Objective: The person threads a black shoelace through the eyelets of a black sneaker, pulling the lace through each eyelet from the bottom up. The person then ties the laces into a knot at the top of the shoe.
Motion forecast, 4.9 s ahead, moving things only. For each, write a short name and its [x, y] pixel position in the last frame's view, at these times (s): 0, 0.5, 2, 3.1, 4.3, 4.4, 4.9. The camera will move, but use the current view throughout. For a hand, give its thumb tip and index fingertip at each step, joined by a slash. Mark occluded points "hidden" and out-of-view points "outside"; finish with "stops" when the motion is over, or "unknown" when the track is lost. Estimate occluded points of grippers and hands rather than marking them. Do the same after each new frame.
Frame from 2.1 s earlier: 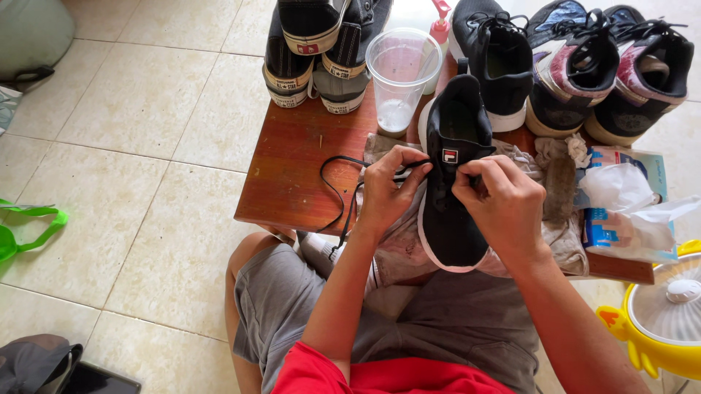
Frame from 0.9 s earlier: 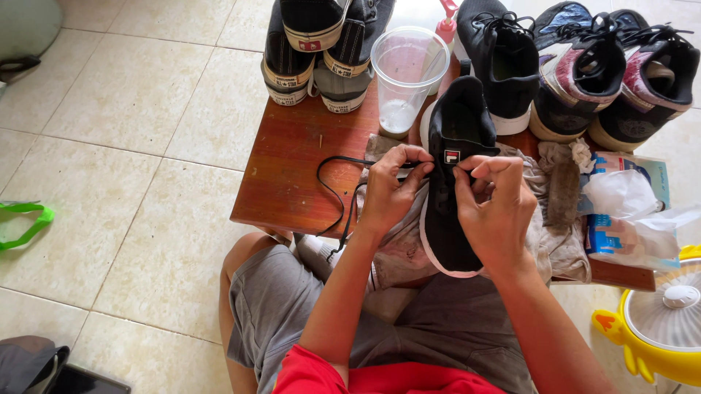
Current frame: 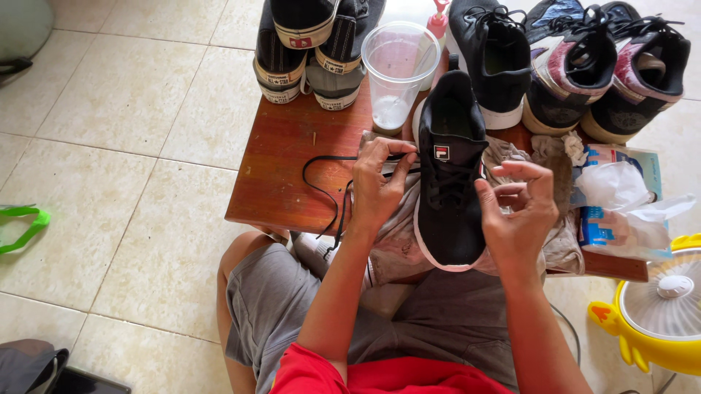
black shoelace: [422, 166] [430, 175] [443, 199] [434, 194] [467, 185] [461, 176] [421, 149]
black Fila sneaker with white sole: [450, 173] [456, 174] [474, 169] [474, 169] [478, 173] [488, 171] [500, 174]
left hand: [416, 153]/[414, 149] [434, 179]/[424, 166] [437, 197]/[464, 190] [403, 204]/[421, 182] [468, 187]/[477, 165] [471, 187]/[468, 161] [494, 167]/[496, 164]
right hand: [479, 180]/[506, 168] [488, 171]/[499, 162] [412, 276]/[420, 279] [487, 209]/[502, 176] [496, 172]/[507, 161] [491, 164]/[505, 153] [488, 166]/[495, 160]

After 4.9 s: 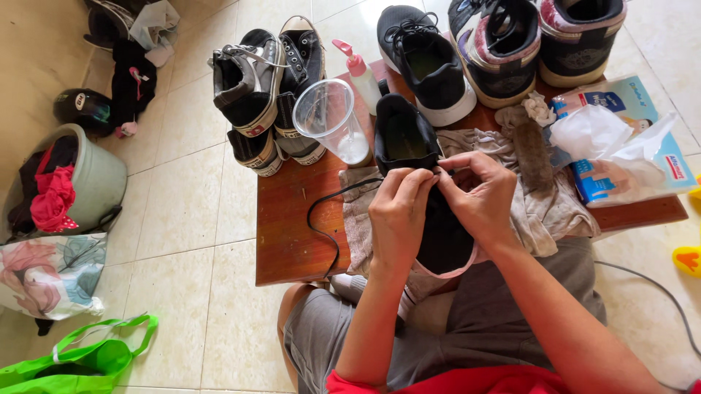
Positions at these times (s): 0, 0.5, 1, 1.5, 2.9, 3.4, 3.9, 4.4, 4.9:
black shoelace: [367, 183] [365, 186] [364, 187] [447, 167] [447, 169] [433, 172] stops
black Fila sneaker with white sole: [429, 184] [428, 186] [430, 188] [418, 188] [408, 196] [400, 198] [412, 193] [418, 191] [430, 187]
left hand: [433, 175]/[431, 173] [428, 176]/[434, 172] [427, 174]/[434, 170] [439, 184]/[415, 167] [431, 253]/[395, 191] [385, 194]/[371, 162] [408, 152]/[394, 165] [417, 142]/[401, 147] [423, 148]/[416, 160]
right hand: [439, 170]/[442, 163] [445, 165]/[444, 163] [440, 168]/[443, 164] [483, 139]/[481, 147] [622, 104]/[617, 105] [479, 155]/[458, 136] [456, 157]/[458, 163] [462, 159]/[464, 164] [448, 175]/[449, 177]

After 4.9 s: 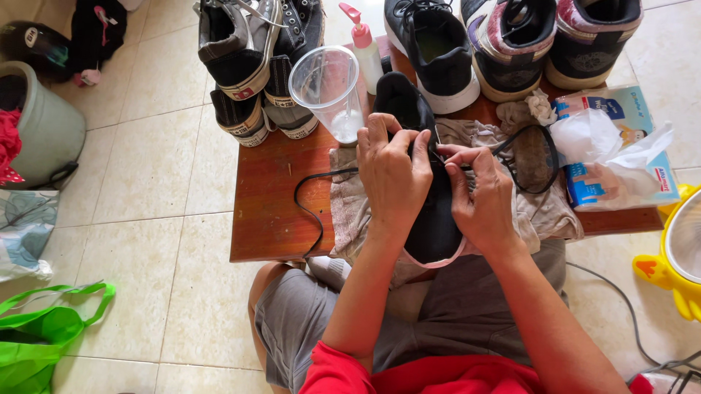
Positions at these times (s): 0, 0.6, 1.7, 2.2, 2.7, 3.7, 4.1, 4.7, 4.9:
black shoelace: [438, 158] [434, 154] [459, 145] [398, 191] [410, 173] [388, 167] [419, 166] [410, 159] [412, 174]
black Fila sneaker with white sole: [429, 173] [423, 170] [395, 175] [390, 180] [385, 182] [385, 182] [398, 176] stops
left hand: [427, 131]/[417, 143] [407, 135]/[409, 133] [366, 168]/[362, 153] [367, 177]/[367, 164] [392, 193]/[397, 191] [376, 184]/[360, 167] [405, 190]/[363, 134] [381, 156]/[371, 132] [373, 151]/[364, 134]
right hand: [448, 162]/[449, 165] [457, 157]/[459, 158] outside [398, 167]/[403, 181] [429, 130]/[426, 147] [403, 156]/[396, 159] [408, 129]/[408, 126] [421, 144]/[415, 142] [427, 159]/[416, 158]

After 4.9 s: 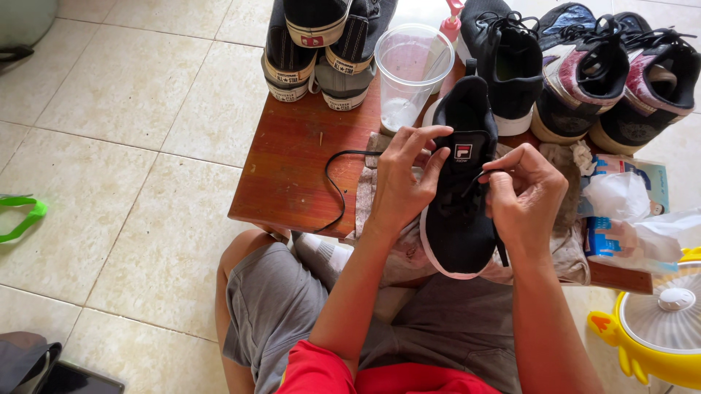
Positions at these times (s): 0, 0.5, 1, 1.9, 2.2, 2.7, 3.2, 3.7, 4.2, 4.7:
black shoelace: [473, 182] [458, 174] [455, 164] [445, 158] [446, 162] [457, 170] [441, 164] [446, 165] [484, 181] [462, 179]
black Fila sneaker with white sole: [462, 177] [460, 178] [459, 178] [462, 179] [464, 179] [465, 179] [466, 180] [468, 181] [477, 182] [479, 180]
left hand: [446, 146]/[449, 126] [440, 144]/[437, 135] [436, 150]/[435, 128] [373, 142]/[371, 133] [324, 159]/[322, 145] [435, 160]/[435, 155] [364, 158]/[363, 127] [429, 178]/[428, 164] [469, 228]/[489, 224] [469, 203]/[486, 194]
right hand: [494, 172]/[485, 167] [481, 151]/[483, 158] [461, 149]/[474, 153] [475, 160]/[488, 137] [524, 160]/[541, 156] [490, 192]/[505, 152] [472, 189]/[510, 151] [472, 188]/[511, 151] [475, 191]/[507, 161] [451, 236]/[454, 232]

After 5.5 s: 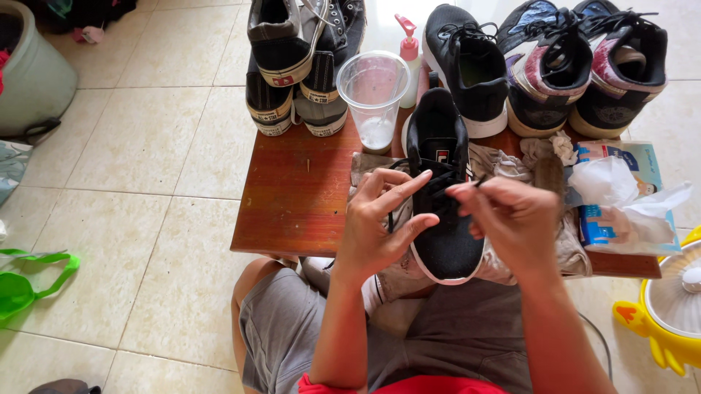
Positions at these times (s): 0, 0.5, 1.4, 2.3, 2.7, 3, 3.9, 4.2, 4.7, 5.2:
black shoelace: [440, 182] [447, 174] [461, 167] [468, 164] [461, 158] [459, 159] [448, 163] stops
black Fila sneaker with white sole: [442, 186] [449, 183] [456, 183] [458, 185] [450, 186] [447, 186] [437, 188] stops
left hand: [436, 216]/[428, 173] [433, 165]/[447, 150] [458, 157]/[461, 156] [469, 158]/[468, 144] [459, 199]/[439, 149] [461, 199]/[438, 148] [453, 199]/[417, 154] [441, 186]/[411, 153] [438, 184]/[418, 156] [420, 175]/[417, 164]
right hand: [460, 188]/[459, 192] [456, 182]/[457, 164] [467, 160]/[492, 146] [475, 156]/[490, 142] [580, 148]/[592, 149] [606, 151]/[613, 137] [566, 159]/[581, 154] [471, 155]/[482, 142] [467, 158]/[474, 151] [499, 155]/[499, 157]

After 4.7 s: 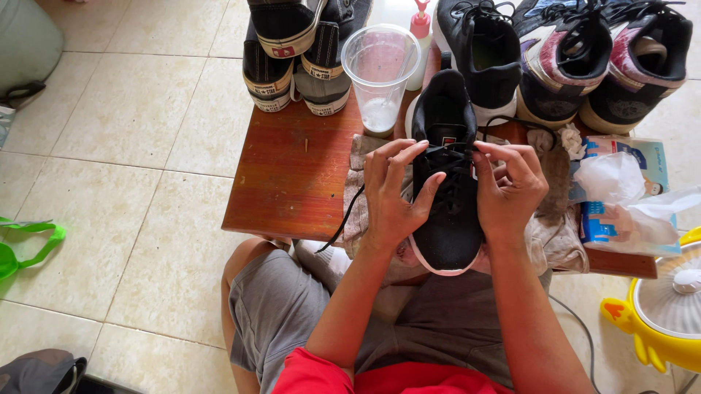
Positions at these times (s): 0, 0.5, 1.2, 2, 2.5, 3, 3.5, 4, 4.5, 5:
black shoelace: [451, 153] [454, 153] [447, 155] [463, 154] [472, 150] stops
left hand: [445, 172]/[426, 141] [427, 162]/[425, 150] [423, 161]/[430, 155] [445, 157]/[440, 155] [458, 148]/[461, 143] [463, 145]/[462, 142] [462, 141]/[462, 143] [460, 144]/[470, 119] [459, 139]/[481, 116] [460, 142]/[480, 118]
right hand: [476, 147]/[483, 140] [509, 146]/[509, 148] [479, 148]/[485, 143] [489, 148]/[491, 147] [484, 144]/[495, 141] [486, 142]/[482, 143] [480, 146]/[481, 148] [486, 137]/[483, 154] [483, 140]/[485, 143] [475, 145]/[481, 148]

